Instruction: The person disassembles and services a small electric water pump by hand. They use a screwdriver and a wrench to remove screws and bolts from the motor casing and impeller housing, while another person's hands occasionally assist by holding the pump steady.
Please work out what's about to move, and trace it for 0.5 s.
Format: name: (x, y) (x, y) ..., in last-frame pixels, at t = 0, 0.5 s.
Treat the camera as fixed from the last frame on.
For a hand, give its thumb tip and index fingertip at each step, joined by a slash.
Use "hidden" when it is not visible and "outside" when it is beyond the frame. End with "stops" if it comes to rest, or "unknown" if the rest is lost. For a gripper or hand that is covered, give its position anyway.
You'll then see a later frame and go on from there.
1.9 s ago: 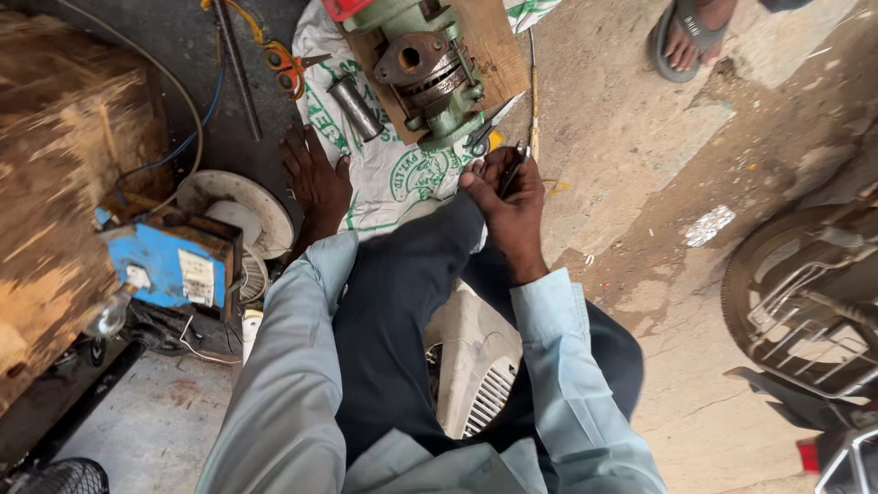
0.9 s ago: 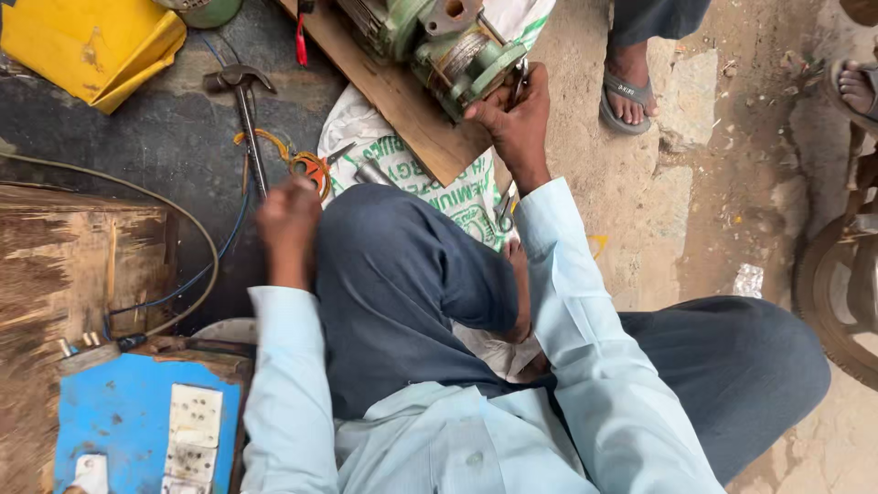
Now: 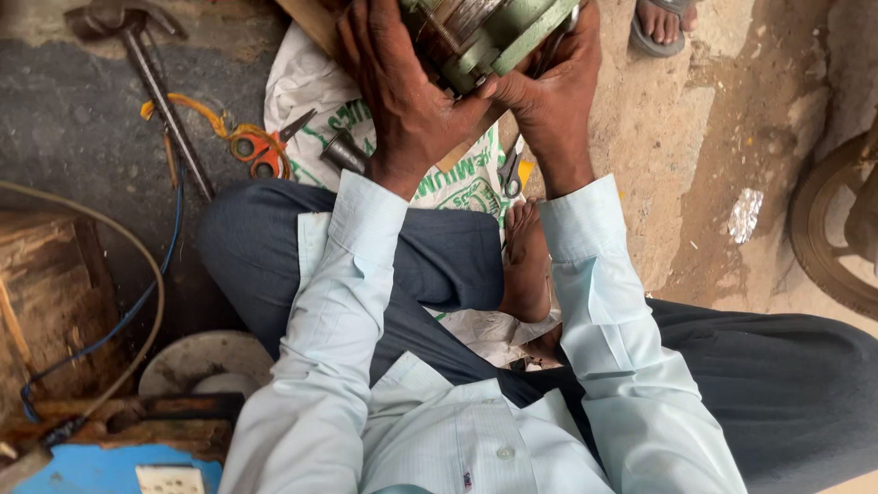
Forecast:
right hand: (506, 63)/(543, 23) (630, 85)/(622, 63)

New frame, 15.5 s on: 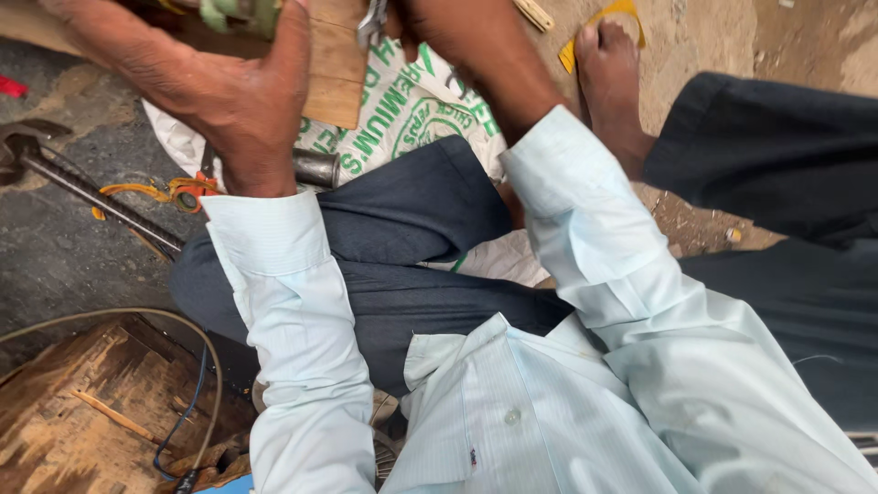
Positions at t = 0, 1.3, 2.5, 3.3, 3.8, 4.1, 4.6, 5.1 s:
small steel wrench: (373, 19) (369, 84) (347, 8) (337, 5) outside outside outside (359, 4)
left hand: (284, 41)/(93, 12) (328, 80)/(163, 38) (327, 59)/(130, 3) (310, 50)/outside (339, 32)/outside (336, 46)/outside (338, 42)/outside (345, 43)/outside
right hand: outside/(403, 32) (350, 48)/(361, 62) (330, 80)/(335, 75) (329, 78)/(326, 71) (346, 48)/(354, 65) (341, 57)/(352, 74) (343, 64)/(344, 62) (340, 62)/(344, 77)

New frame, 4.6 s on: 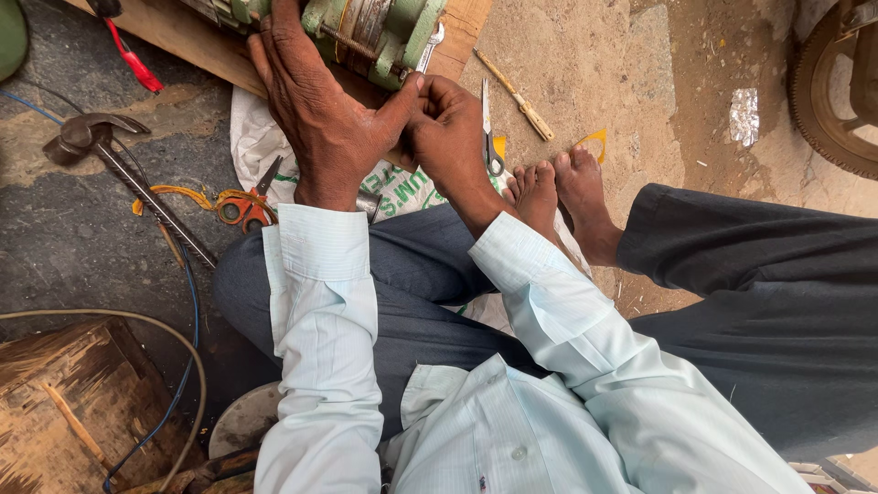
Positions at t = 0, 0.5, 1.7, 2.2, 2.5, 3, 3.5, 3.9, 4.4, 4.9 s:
left hand: (411, 84)/outside (408, 86)/(296, 12) (408, 94)/(304, 20) (413, 90)/(316, 24) (412, 89)/(314, 28) (403, 89)/(299, 19) (402, 85)/(290, 7) (406, 79)/outside (406, 86)/outside (412, 87)/outside

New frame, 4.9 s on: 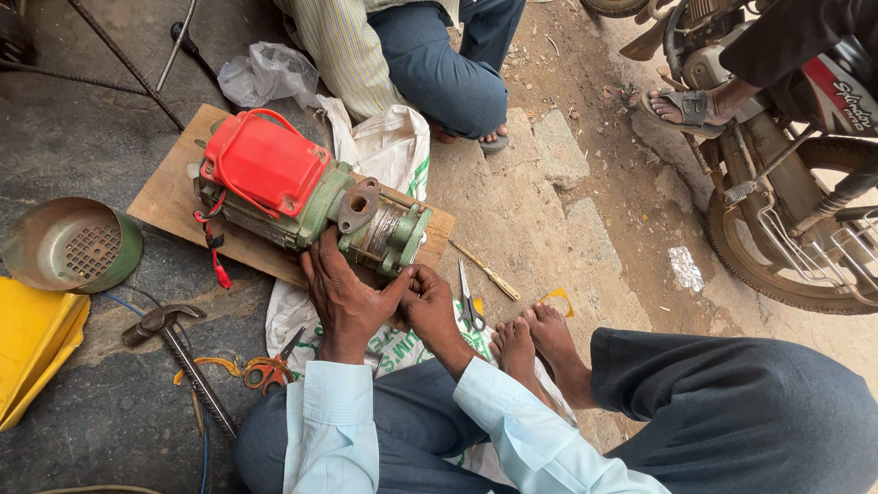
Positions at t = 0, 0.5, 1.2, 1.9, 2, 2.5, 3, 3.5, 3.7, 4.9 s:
small steel wrench: hidden (414, 253) (414, 249) (412, 248) (413, 248) (413, 248) (415, 245) (412, 246) (414, 262) (419, 277)
right hand: (397, 280)/(395, 282) (398, 276)/(394, 283) (395, 277)/(392, 281) (394, 277)/(391, 281) (394, 280)/(392, 280) (392, 278)/(389, 278) (397, 271)/(391, 276) (397, 270)/(389, 277) (405, 273)/(408, 260) (420, 289)/(420, 270)

